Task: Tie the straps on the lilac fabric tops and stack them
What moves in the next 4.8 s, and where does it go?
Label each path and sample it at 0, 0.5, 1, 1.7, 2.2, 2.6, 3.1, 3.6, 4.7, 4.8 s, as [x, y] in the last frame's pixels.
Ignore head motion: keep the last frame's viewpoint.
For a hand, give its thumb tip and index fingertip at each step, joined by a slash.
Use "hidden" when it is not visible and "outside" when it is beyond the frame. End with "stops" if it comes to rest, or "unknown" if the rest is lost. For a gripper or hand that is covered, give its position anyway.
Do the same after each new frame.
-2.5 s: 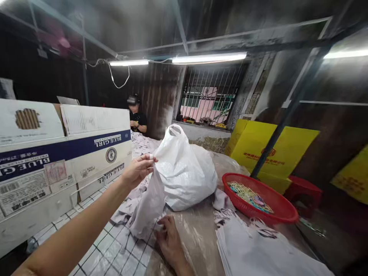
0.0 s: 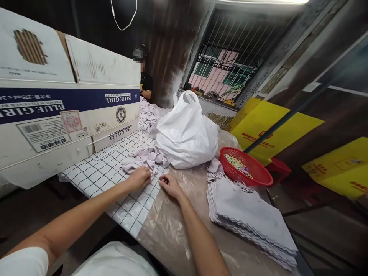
lilac fabric top with straps: [135, 164] [124, 189] [154, 210] [167, 211] [167, 212] [160, 229] [168, 208] [145, 208] [151, 210] [150, 210]
left hand: [149, 180]/[150, 182] [146, 227]/[148, 233] [136, 255]/[148, 260] [142, 191]/[145, 186] [144, 205]/[145, 207] [157, 212]/[154, 207] [164, 182]/[158, 181] [137, 242]/[138, 239] [147, 191]/[144, 190] [144, 206]/[143, 203]

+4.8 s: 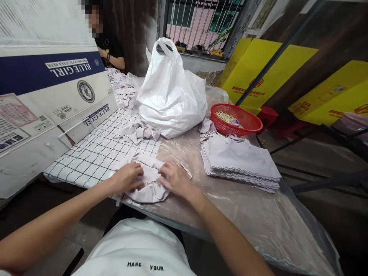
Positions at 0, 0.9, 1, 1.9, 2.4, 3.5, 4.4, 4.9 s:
lilac fabric top with straps: [147, 182] [137, 185] [139, 189] [135, 173] [137, 157] [151, 170] [158, 153] [166, 174]
left hand: [142, 180]/[140, 178] [139, 159]/[137, 161] [136, 174]/[137, 177] [114, 169]/[108, 172] [92, 140]/[98, 140] [113, 149]/[107, 154] [75, 112]/[71, 112] [106, 134]/[106, 126]
right hand: [158, 179]/[158, 176] [145, 179]/[148, 172] [143, 181]/[149, 173] [165, 152]/[166, 154] [193, 151]/[193, 150] [189, 160]/[193, 164] [269, 145]/[282, 140] unknown

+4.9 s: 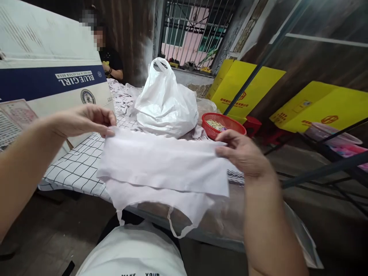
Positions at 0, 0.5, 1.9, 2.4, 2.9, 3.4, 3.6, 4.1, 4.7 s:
lilac fabric top with straps: [164, 170] [157, 163] [180, 86] [150, 183] [151, 185] [148, 185] stops
left hand: [113, 134]/[111, 128] [132, 157]/[125, 154] [145, 51]/[134, 52] [114, 184]/[114, 189] [119, 193]/[127, 183] [126, 167]/[123, 169] [126, 168]/[123, 170] [133, 168]/[134, 168] [173, 192]/[179, 178]

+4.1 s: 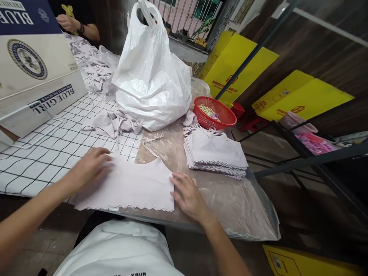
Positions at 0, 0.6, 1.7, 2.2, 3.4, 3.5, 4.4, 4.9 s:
lilac fabric top with straps: [129, 184] [130, 182] [126, 179] [124, 177] [130, 181] [131, 184] stops
left hand: [111, 165]/[113, 163] [160, 188]/[168, 172] [160, 191]/[167, 174] [158, 189]/[163, 178] [158, 185]/[165, 173] [155, 177]/[159, 169] [153, 174]/[151, 175] [154, 173]/[150, 177]
right hand: [171, 189]/[167, 178] [154, 153]/[156, 153] [174, 163]/[173, 172] [160, 170]/[163, 168] [179, 151]/[178, 147] [166, 153]/[166, 150] [156, 167]/[157, 165] [155, 170]/[157, 168]

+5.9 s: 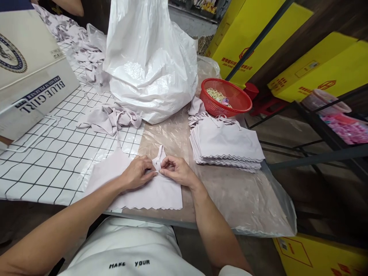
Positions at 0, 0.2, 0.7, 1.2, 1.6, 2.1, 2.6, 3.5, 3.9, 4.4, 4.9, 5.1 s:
left hand: [157, 172]/[151, 177] [157, 172]/[152, 176] [156, 172]/[149, 176] [157, 170]/[148, 175] [158, 171]/[150, 175] [157, 168]/[156, 172] [158, 169]/[157, 166] [130, 170]/[135, 157] stops
right hand: [159, 171]/[162, 169] [159, 170]/[161, 168] [157, 168]/[162, 168] [155, 166]/[160, 162] [159, 151]/[161, 142] [150, 156]/[160, 164] unknown

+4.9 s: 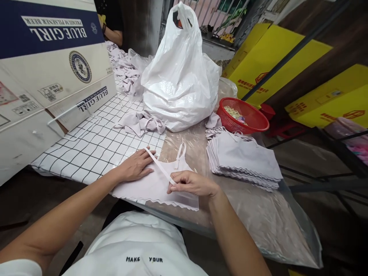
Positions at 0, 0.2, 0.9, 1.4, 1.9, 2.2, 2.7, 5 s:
lilac fabric top with straps: [156, 185] [157, 186] [156, 184] [158, 184] [158, 185] [159, 185] [159, 185] [269, 125]
left hand: [153, 170]/[159, 160] [153, 170]/[158, 159] [147, 167]/[148, 160] [147, 167]/[144, 166] [147, 167]/[147, 169] [147, 167]/[146, 169] [147, 167]/[146, 169] [246, 116]/[244, 110]
right hand: [168, 188]/[167, 193] [174, 181]/[167, 189] [153, 156]/[153, 156] [152, 158]/[156, 161] [153, 165]/[158, 166] [152, 165]/[157, 167] [149, 164]/[154, 166] unknown

